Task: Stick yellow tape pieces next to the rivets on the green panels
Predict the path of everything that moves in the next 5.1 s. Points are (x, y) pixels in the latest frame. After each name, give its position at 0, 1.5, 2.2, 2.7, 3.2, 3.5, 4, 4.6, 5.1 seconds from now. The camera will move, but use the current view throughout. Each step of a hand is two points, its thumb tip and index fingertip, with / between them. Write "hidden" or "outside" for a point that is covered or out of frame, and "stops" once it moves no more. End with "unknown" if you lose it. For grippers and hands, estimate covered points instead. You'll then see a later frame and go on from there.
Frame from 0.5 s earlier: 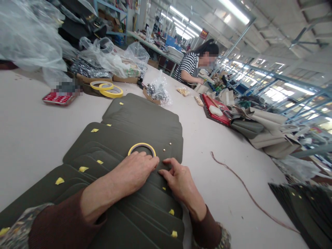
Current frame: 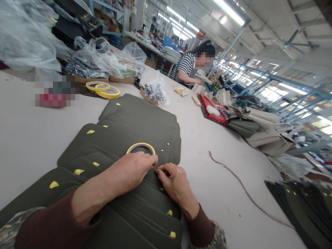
yellow tape roll: (141, 152) (141, 146) (143, 134) (148, 136) (154, 146) (153, 149) (147, 145) (145, 147) (150, 146)
left hand: (152, 165)/(152, 170) (153, 153)/(153, 156) (156, 138)/(155, 140) (157, 144)/(160, 142) (160, 157)/(165, 153) (161, 158)/(160, 161) (155, 158)/(157, 160) (154, 160)/(156, 162) (158, 158)/(162, 159)
right hand: (159, 171)/(157, 177) (165, 157)/(161, 160) (163, 157)/(160, 158) (169, 160)/(166, 159) (169, 158)/(164, 160) (169, 162)/(165, 163) (168, 162)/(167, 165) (169, 164)/(168, 160) (165, 169)/(163, 173)

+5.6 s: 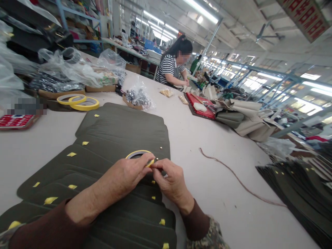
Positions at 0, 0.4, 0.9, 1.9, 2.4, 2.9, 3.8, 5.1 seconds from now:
yellow tape roll: (140, 158) (137, 157) (132, 155) (130, 145) (142, 154) (142, 155) (137, 155) (144, 154)
left hand: (147, 168)/(152, 162) (148, 165)/(148, 171) (140, 167)/(145, 169) (139, 154)/(143, 155) (150, 165)/(156, 158) (152, 163)/(152, 168) (146, 168)/(147, 172) (150, 164)/(156, 157)
right hand: (156, 168)/(149, 170) (155, 167)/(153, 169) (158, 159)/(156, 162) (156, 169)/(154, 173) (156, 165)/(152, 165) (159, 162)/(158, 164) (161, 171)/(158, 174) (159, 163)/(153, 164)

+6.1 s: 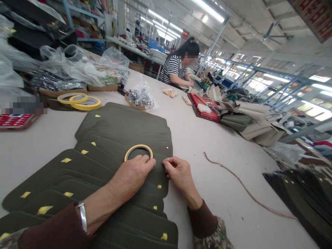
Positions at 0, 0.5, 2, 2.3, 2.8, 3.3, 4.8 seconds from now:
yellow tape roll: (139, 154) (137, 144) (147, 159) (140, 152) (141, 155) (140, 156) (138, 150)
left hand: (148, 168)/(150, 170) (145, 156)/(148, 156) (155, 168)/(156, 171) (150, 165)/(150, 168) (150, 167)/(151, 171) (151, 167)/(152, 172) (147, 164)/(149, 167)
right hand: (165, 162)/(163, 165) (166, 162)/(164, 164) (168, 163)/(167, 165) (169, 167)/(168, 170) (167, 168)/(166, 167) (167, 169)/(164, 172) (170, 160)/(169, 161)

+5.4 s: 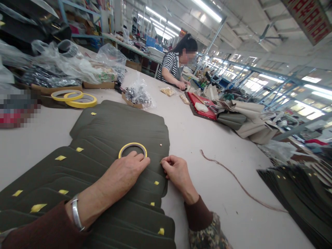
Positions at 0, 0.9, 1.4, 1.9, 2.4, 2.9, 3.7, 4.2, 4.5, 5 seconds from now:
yellow tape roll: (133, 152) (135, 148) (141, 156) (142, 158) (136, 149) (136, 151) (136, 153) (141, 155) (141, 154) (139, 150)
left hand: (141, 166)/(144, 168) (145, 159)/(149, 158) (150, 169)/(154, 164) (150, 166)/(151, 170) (147, 160)/(147, 163) (146, 164)/(146, 168) (146, 163)/(147, 168) (149, 165)/(157, 153) (149, 163)/(153, 159) (148, 158)/(150, 163)
right hand: (163, 162)/(161, 164) (163, 163)/(161, 165) (157, 168)/(152, 170) (161, 158)/(161, 160) (163, 156)/(162, 158) (160, 168)/(158, 172) (158, 167)/(155, 170) (160, 165)/(156, 161) (158, 163)/(152, 166) (155, 156)/(155, 158)

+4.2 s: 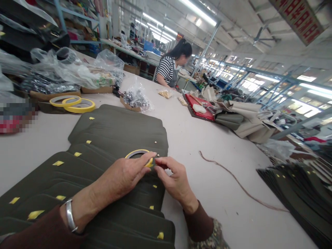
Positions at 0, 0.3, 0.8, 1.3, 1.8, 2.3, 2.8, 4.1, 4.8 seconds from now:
yellow tape roll: (139, 158) (139, 157) (137, 153) (133, 152) (132, 153) (128, 141) (132, 146) (132, 154) (132, 153)
left hand: (147, 167)/(155, 155) (147, 166)/(152, 162) (146, 160)/(148, 166) (140, 164)/(144, 166) (140, 164)/(144, 167) (138, 150)/(142, 151) (139, 157)/(145, 156) (141, 165)/(144, 168) (142, 163)/(145, 166)
right hand: (158, 167)/(154, 163) (156, 166)/(151, 168) (153, 158)/(153, 161) (159, 155)/(158, 158) (161, 154)/(160, 153) (159, 151)/(154, 149) (160, 152)/(155, 148) (155, 163)/(155, 166) (157, 161)/(156, 161)

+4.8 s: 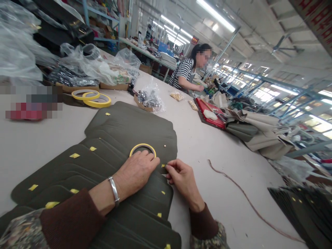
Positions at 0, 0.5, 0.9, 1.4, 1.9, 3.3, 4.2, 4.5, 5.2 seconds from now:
yellow tape roll: (143, 153) (147, 151) (148, 154) (149, 152) (144, 151) (150, 144) (150, 147) (150, 151) (151, 153)
left hand: (152, 166)/(154, 169) (155, 163)/(160, 161) (157, 165)/(163, 157) (157, 162)/(158, 165) (151, 164)/(154, 166) (157, 156)/(162, 153) (160, 158)/(159, 163) (159, 163)/(159, 166) (161, 165)/(159, 170)
right hand: (166, 165)/(165, 165) (162, 170)/(161, 177) (164, 165)/(159, 165) (166, 158)/(165, 160) (165, 153)/(162, 156) (174, 151)/(171, 148) (168, 155)/(166, 157) (171, 160)/(170, 161) (170, 170)/(167, 172)

